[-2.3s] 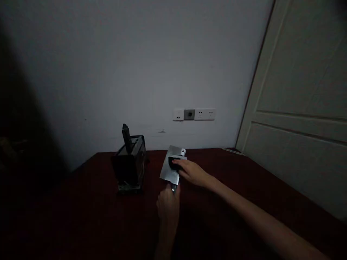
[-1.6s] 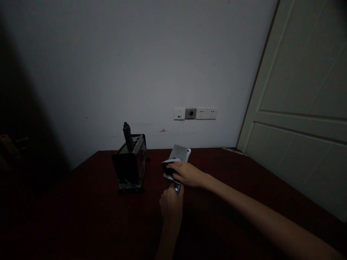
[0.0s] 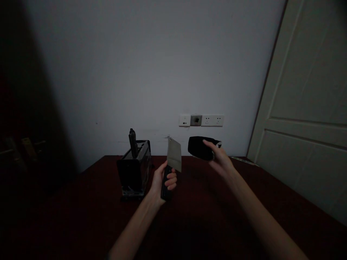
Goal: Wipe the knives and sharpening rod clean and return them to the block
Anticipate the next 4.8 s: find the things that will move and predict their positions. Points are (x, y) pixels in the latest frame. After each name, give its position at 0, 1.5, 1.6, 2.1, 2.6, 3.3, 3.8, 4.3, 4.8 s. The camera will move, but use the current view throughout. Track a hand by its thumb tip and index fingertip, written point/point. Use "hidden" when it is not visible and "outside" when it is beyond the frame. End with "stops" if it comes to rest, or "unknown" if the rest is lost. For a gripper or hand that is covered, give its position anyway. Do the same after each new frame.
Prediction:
steel cleaver with black handle: (172, 165) (183, 160) (182, 160) (183, 161) (184, 162) (184, 161) (185, 162) (185, 162) (183, 163)
black and white cleaning cloth: (203, 148) (189, 173) (188, 173) (189, 174) (191, 175) (190, 175) (194, 175) (192, 176) (199, 170)
left hand: (167, 163)/(173, 170) (175, 168)/(180, 183) (174, 168)/(179, 183) (175, 168)/(180, 183) (176, 168)/(181, 185) (177, 169)/(181, 185) (177, 170)/(181, 188) (177, 170)/(180, 189) (175, 169)/(181, 183)
right hand: (205, 140)/(203, 141) (187, 176)/(179, 173) (186, 177)/(178, 173) (187, 177)/(180, 175) (190, 177)/(181, 175) (189, 177)/(180, 175) (193, 178)/(182, 177) (192, 179)/(181, 176) (198, 174)/(189, 172)

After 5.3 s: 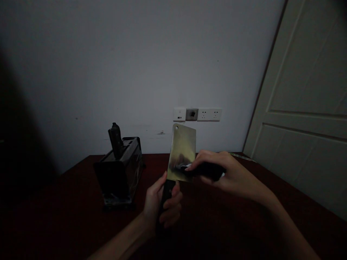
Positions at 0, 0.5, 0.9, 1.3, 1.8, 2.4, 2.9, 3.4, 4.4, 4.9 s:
black and white cleaning cloth: (203, 170) (204, 171) (191, 183) (190, 186) (193, 192) (196, 193) (194, 194) (200, 192) (214, 174) (199, 175)
left hand: (168, 173)/(175, 194) (168, 174)/(176, 196) (169, 176)/(173, 200) (170, 177)/(174, 203) (170, 177)/(176, 206) (170, 178)/(178, 208) (171, 178)/(177, 208) (169, 177)/(176, 207) (188, 185)/(185, 194) (190, 188)/(184, 189)
right hand: (199, 177)/(190, 173) (200, 177)/(189, 173) (190, 188)/(176, 183) (192, 192)/(175, 184) (187, 193)/(172, 187) (187, 194)/(173, 194) (186, 195)/(173, 196) (195, 193)/(180, 194) (201, 177)/(190, 171) (195, 177)/(182, 173)

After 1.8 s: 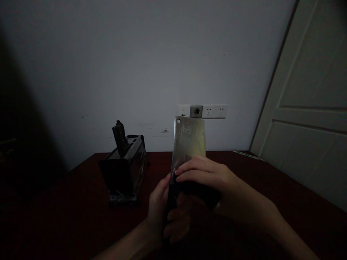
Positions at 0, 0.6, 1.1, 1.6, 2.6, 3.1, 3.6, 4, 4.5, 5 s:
steel cleaver with black handle: (184, 161) (186, 165) (186, 165) (185, 166) (186, 160) (183, 162) (181, 166) stops
black and white cleaning cloth: (198, 192) (201, 194) (199, 194) (206, 192) (221, 174) (204, 174) (197, 176) (195, 177) (195, 178) (198, 178)
left hand: (174, 176)/(180, 205) (174, 177)/(183, 208) (175, 177)/(181, 208) (173, 176)/(180, 206) (192, 184)/(190, 193) (194, 187)/(188, 188) (190, 188)/(187, 192) (192, 190)/(187, 191) (193, 192)/(188, 194) (195, 194)/(189, 196)
right hand: (191, 193)/(176, 186) (192, 194)/(177, 193) (191, 195)/(177, 195) (200, 193)/(184, 194) (207, 177)/(195, 170) (200, 176)/(186, 172) (196, 177)/(186, 179) (196, 177)/(186, 180) (196, 179)/(186, 184) (196, 179)/(188, 185)

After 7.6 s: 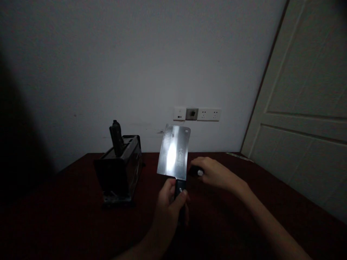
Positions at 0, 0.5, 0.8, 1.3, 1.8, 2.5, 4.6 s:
steel cleaver with black handle: (175, 166) (176, 168) (176, 169) (174, 168) (168, 164) (169, 164) (148, 124)
black and white cleaning cloth: (196, 171) hidden hidden hidden (174, 253) stops
left hand: (188, 189)/(183, 190) (189, 192)/(186, 193) (190, 192)/(186, 196) (188, 188)/(185, 193) (182, 181)/(179, 186) (184, 180)/(179, 182) (151, 121)/(157, 105)
right hand: (202, 174)/(190, 174) (173, 223)/(164, 221) (165, 239)/(151, 232) (164, 251)/(153, 247) unknown

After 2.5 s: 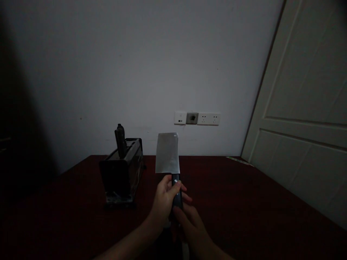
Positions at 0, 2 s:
steel cleaver with black handle: (169, 165) (151, 129)
left hand: (183, 180)/(179, 183) (154, 127)/(160, 113)
right hand: (172, 205)/(168, 215) (216, 209)/(202, 222)

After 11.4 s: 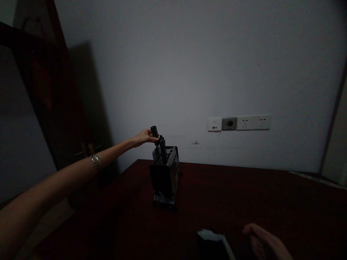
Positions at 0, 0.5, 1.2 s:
left hand: (159, 140)/(160, 137) (160, 144)/(160, 141) (161, 151)/(160, 148)

